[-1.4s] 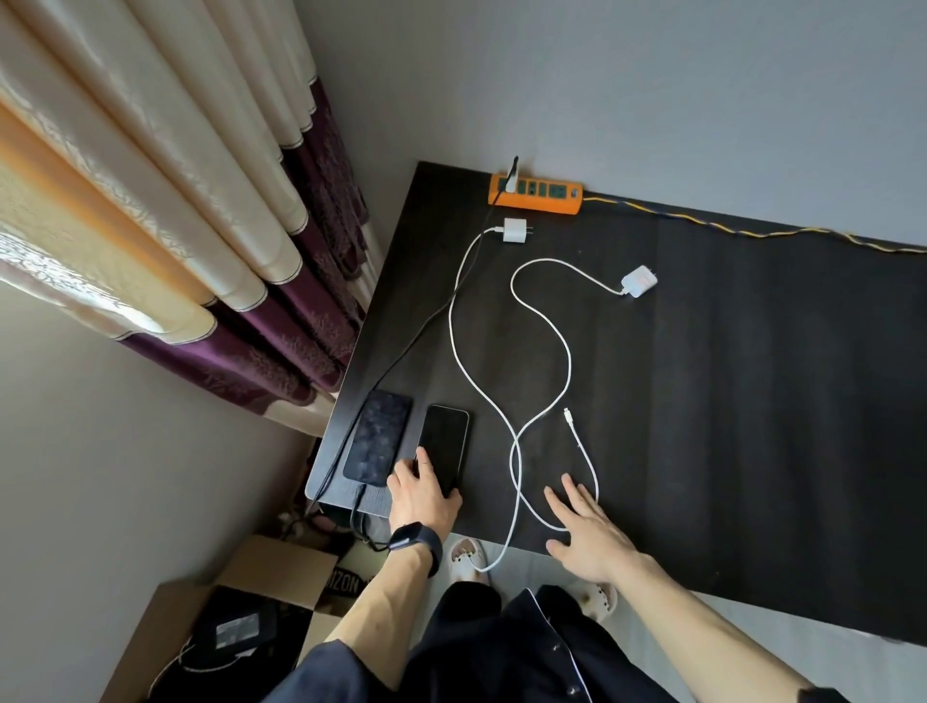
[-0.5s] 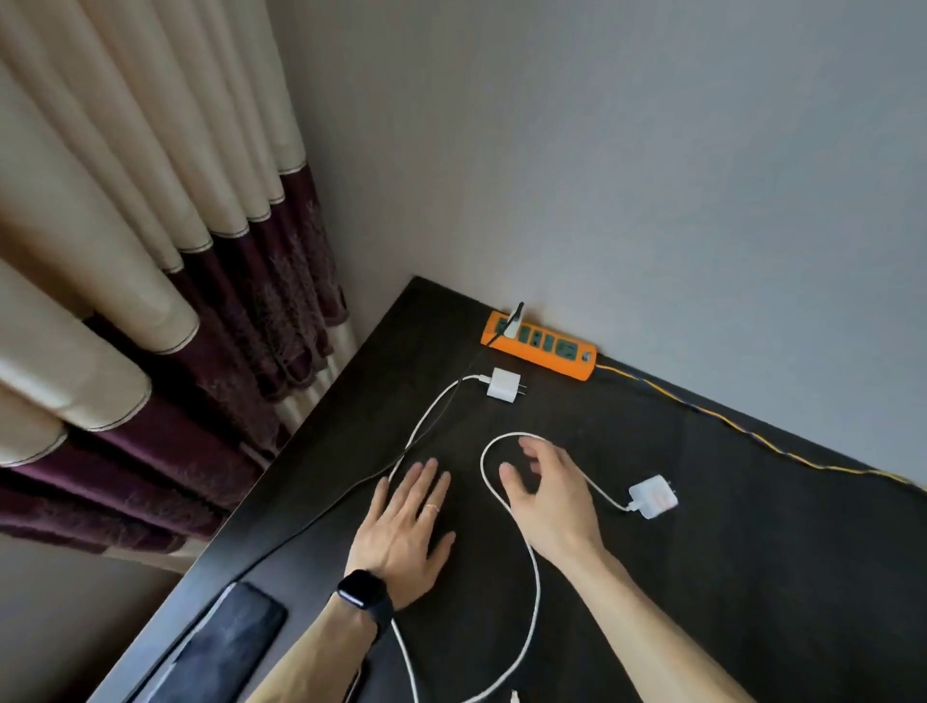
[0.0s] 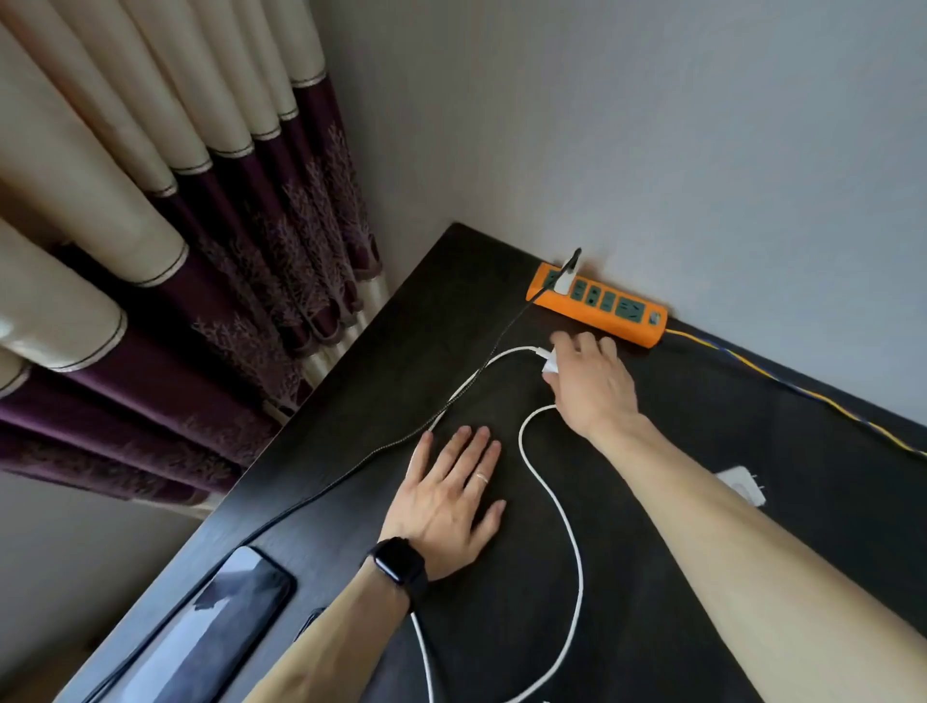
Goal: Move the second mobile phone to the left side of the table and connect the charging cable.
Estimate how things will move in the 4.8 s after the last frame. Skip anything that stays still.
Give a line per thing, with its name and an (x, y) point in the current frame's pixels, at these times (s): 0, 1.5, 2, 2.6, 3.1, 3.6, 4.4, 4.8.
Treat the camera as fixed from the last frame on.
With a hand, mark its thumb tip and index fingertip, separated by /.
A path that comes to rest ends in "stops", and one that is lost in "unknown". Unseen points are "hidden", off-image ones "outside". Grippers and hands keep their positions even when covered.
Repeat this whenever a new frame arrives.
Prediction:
white charger adapter: (552, 364) (616, 289) (610, 287) (594, 287) stops
long white charging cable: (423, 645) (516, 563) (501, 583) (478, 615) (452, 622) (452, 622) (447, 678) (334, 639)
left hand: (500, 503)/(494, 446) (513, 459)/(512, 405) (513, 458)/(510, 404) (512, 461)/(509, 406) (510, 462)/(505, 417) outside outside outside
right hand: (550, 372)/(558, 334) (614, 312)/(629, 276) (610, 302)/(619, 267) (595, 302)/(612, 270) (604, 494)/(619, 447) outside outside outside

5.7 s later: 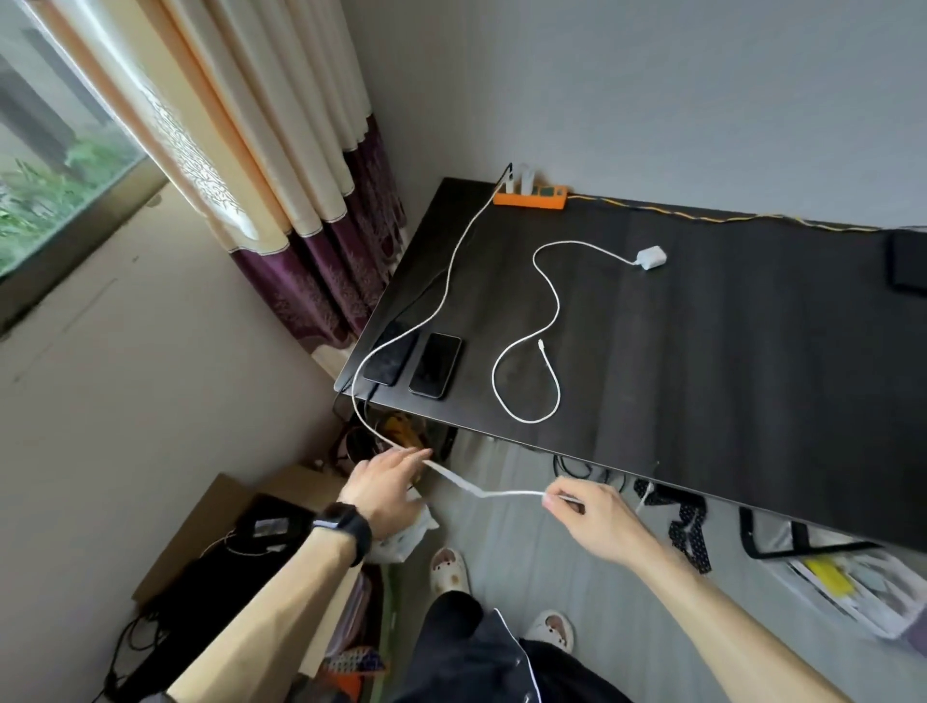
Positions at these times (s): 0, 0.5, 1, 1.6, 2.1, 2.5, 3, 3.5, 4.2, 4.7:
black smartphone with silver rim: (436, 365) (436, 365) (436, 365) (436, 365) (436, 365) (436, 365) (436, 365) (436, 365) (445, 368) (460, 364)
long white charging cable: (427, 462) (403, 479) (416, 448) (407, 463) (398, 450) (392, 445) (369, 428) (366, 425) (386, 440) (402, 432)
left hand: (418, 500)/(428, 448) (404, 492)/(405, 493) (489, 500)/(481, 448) (495, 423)/(497, 429) (503, 410)/(503, 405) (491, 413)/(503, 413) (454, 390)/(452, 389) (450, 386)/(429, 354) (423, 366)/(443, 352) (435, 364)/(449, 348)
right hand: (549, 500)/(552, 508) (600, 503)/(617, 516) (536, 467)/(553, 479) (547, 458)/(554, 455) (547, 502)/(555, 500) (516, 463)/(525, 461) (482, 417)/(479, 428) (480, 429)/(467, 440) (471, 421)/(458, 435) (456, 399)/(443, 420)

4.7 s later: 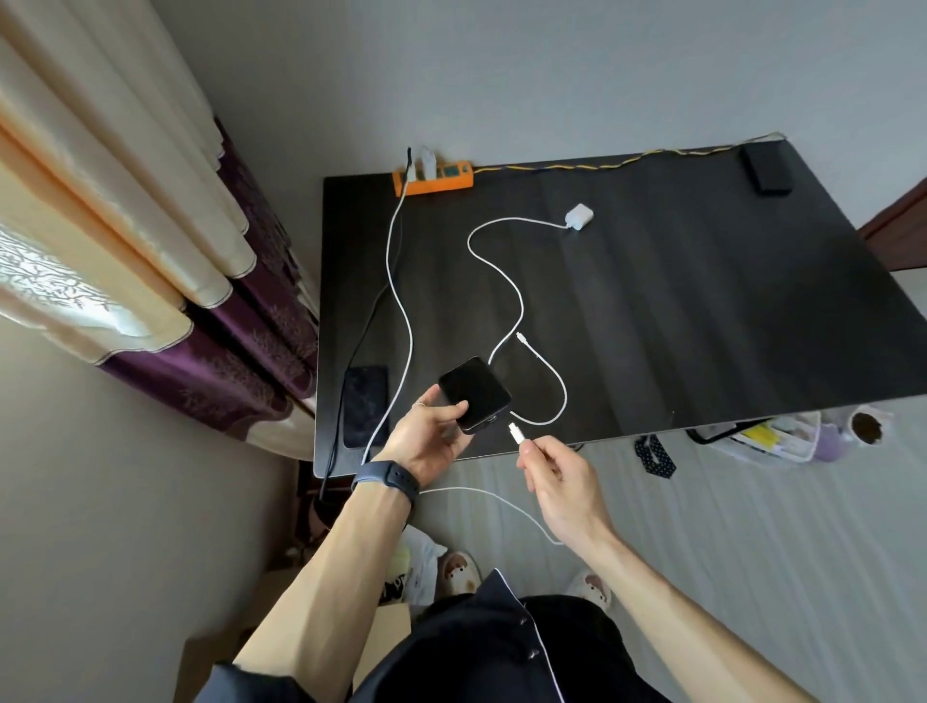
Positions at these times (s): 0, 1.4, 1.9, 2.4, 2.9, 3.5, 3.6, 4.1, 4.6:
black smartphone with silver rim: (474, 394) (490, 381) (496, 381) (496, 374) (469, 447) (434, 401) stops
long white charging cable: (427, 490) (369, 497) (369, 501) (368, 496) (362, 478) (373, 437) stops
left hand: (469, 410)/(466, 384) (490, 409)/(454, 362) (493, 408)/(460, 360) (492, 405)/(457, 356) (454, 470)/(449, 417) (390, 448)/(392, 416) (389, 453)/(390, 417) (382, 459)/(390, 417) (380, 459)/(390, 416)
right hand: (525, 445)/(524, 474) (530, 447)/(534, 475) (534, 444)/(537, 472) (528, 440)/(532, 470) (480, 453)/(495, 469) (447, 406)/(454, 415) (449, 402)/(454, 409) (442, 399)/(455, 397) (442, 396)/(457, 394)

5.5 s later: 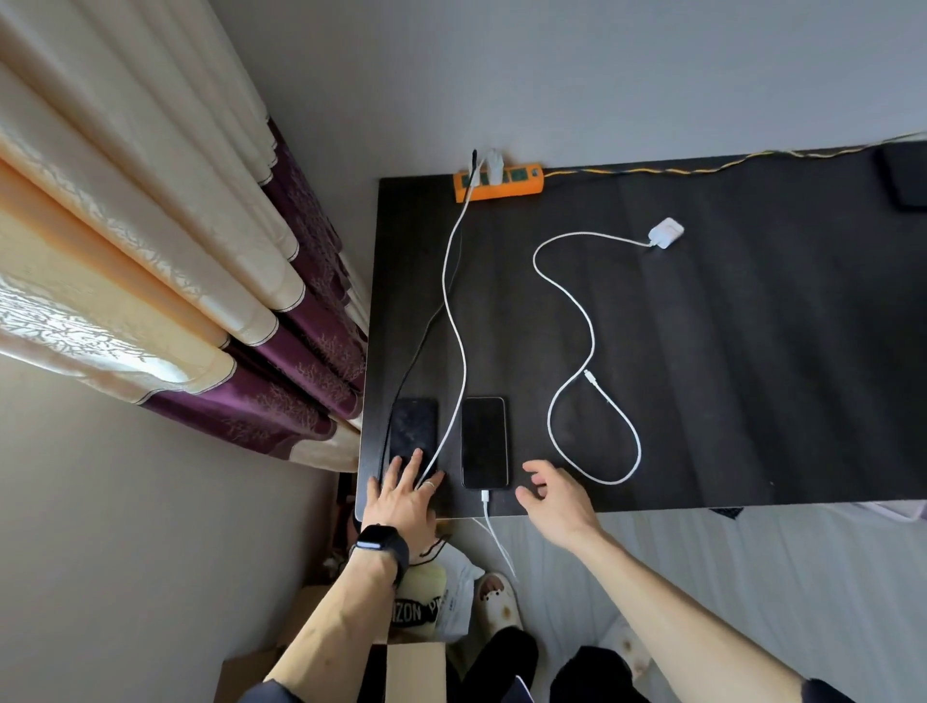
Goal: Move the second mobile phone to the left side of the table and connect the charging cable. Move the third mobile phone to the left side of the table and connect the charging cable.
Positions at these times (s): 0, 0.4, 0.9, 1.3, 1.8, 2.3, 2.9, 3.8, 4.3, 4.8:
black smartphone with dark rim: (905, 175) (905, 175) (905, 175) (905, 175) (905, 175) (905, 175) (912, 173) outside (760, 498) (605, 478)
left hand: (428, 505)/(440, 466) (526, 507)/(526, 474) (846, 499)/(840, 460) outside outside outside outside/(922, 184) outside (843, 566)/(762, 509) (616, 510)/(596, 490)
right hand: (520, 488)/(523, 468) (643, 518)/(636, 495) outside outside outside outside outside outside (788, 519)/(778, 502) (642, 476)/(623, 465)

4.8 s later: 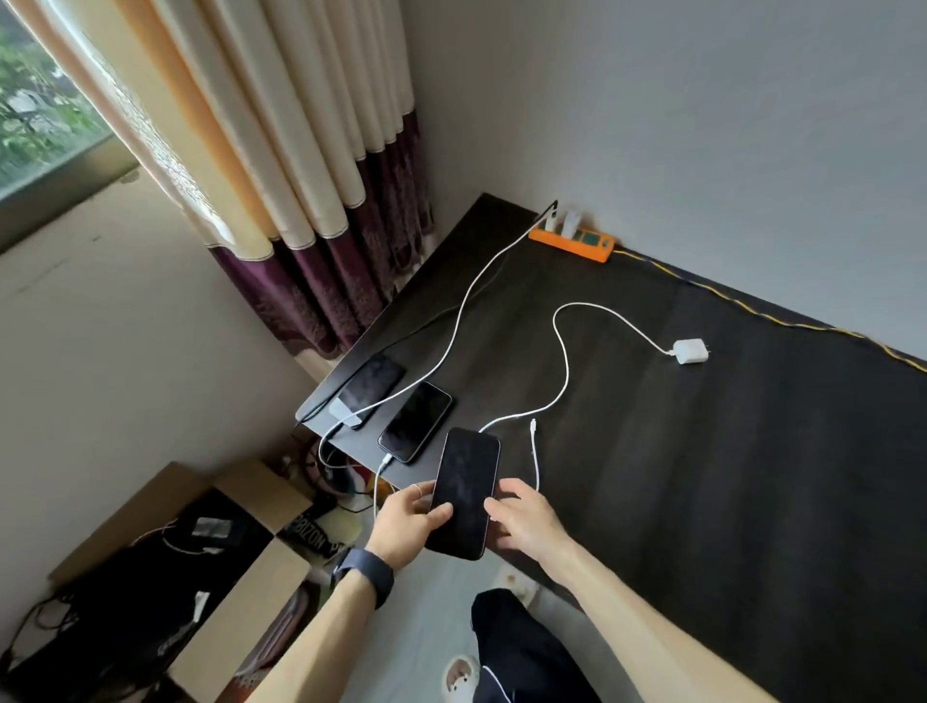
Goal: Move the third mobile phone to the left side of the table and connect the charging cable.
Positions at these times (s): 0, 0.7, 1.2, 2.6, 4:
black smartphone with dark rim: (463, 491) (473, 455) (480, 449) (498, 435) (498, 435)
white charger adapter with red marking: (690, 351) (690, 351) (690, 351) (690, 351) (655, 312)
white charging cable: (556, 400) (612, 449) (606, 449) (606, 449) (616, 466)
left hand: (448, 515)/(448, 494) (453, 467)/(449, 445) (479, 490)/(449, 432) (533, 361)/(523, 328) (535, 348)/(528, 319)
right hand: (486, 505)/(484, 492) (552, 493)/(565, 485) (533, 520)/(568, 486) (603, 402)/(613, 394) (642, 320)/(661, 306)

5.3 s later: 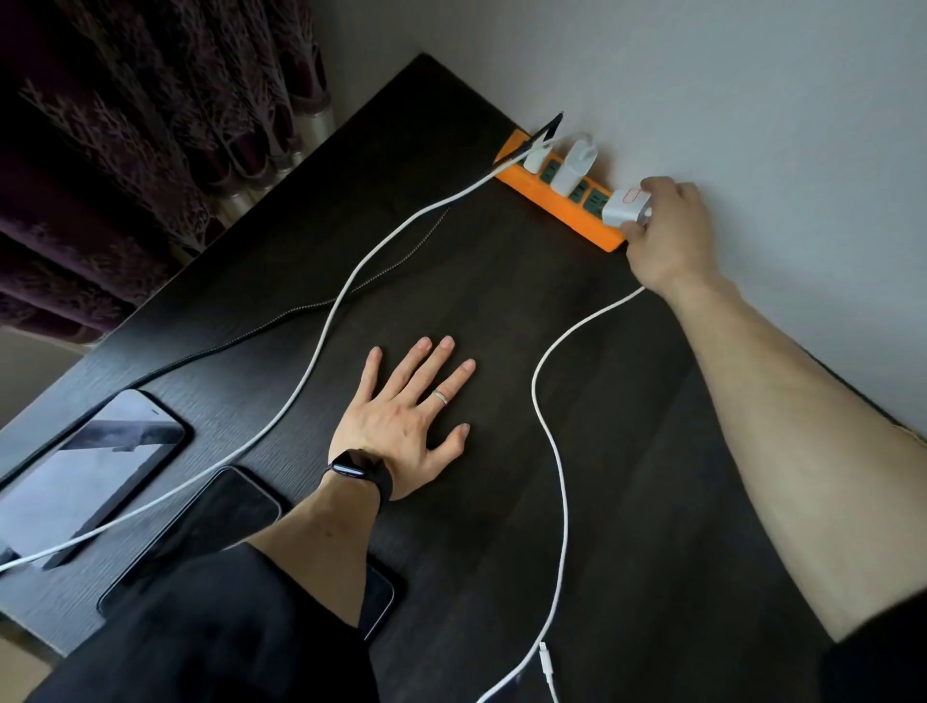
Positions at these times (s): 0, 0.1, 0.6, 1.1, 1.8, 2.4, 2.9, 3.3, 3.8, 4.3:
black smartphone with dark rim: (374, 600) (374, 600) (374, 600) (374, 600) (374, 600) (374, 600) outside outside outside outside
white charger adapter with red marking: (626, 207) (624, 202) (601, 191) (595, 192) (605, 192) stops
white charging cable: (565, 536) (566, 533) (590, 513) (595, 508) (590, 593) (562, 616) outside outside outside hidden
left hand: (466, 420)/(467, 352) (466, 421)/(465, 352) (465, 421)/(465, 352) (465, 421)/(466, 352) (464, 434)/(462, 368) outside/(314, 603) outside/(318, 687) outside outside outside
right hand: (631, 223)/(647, 183) (631, 216)/(648, 176) (605, 196)/(621, 174) (598, 200)/(620, 181) (550, 661)/(569, 621) outside/(569, 698) outside outside outside unknown

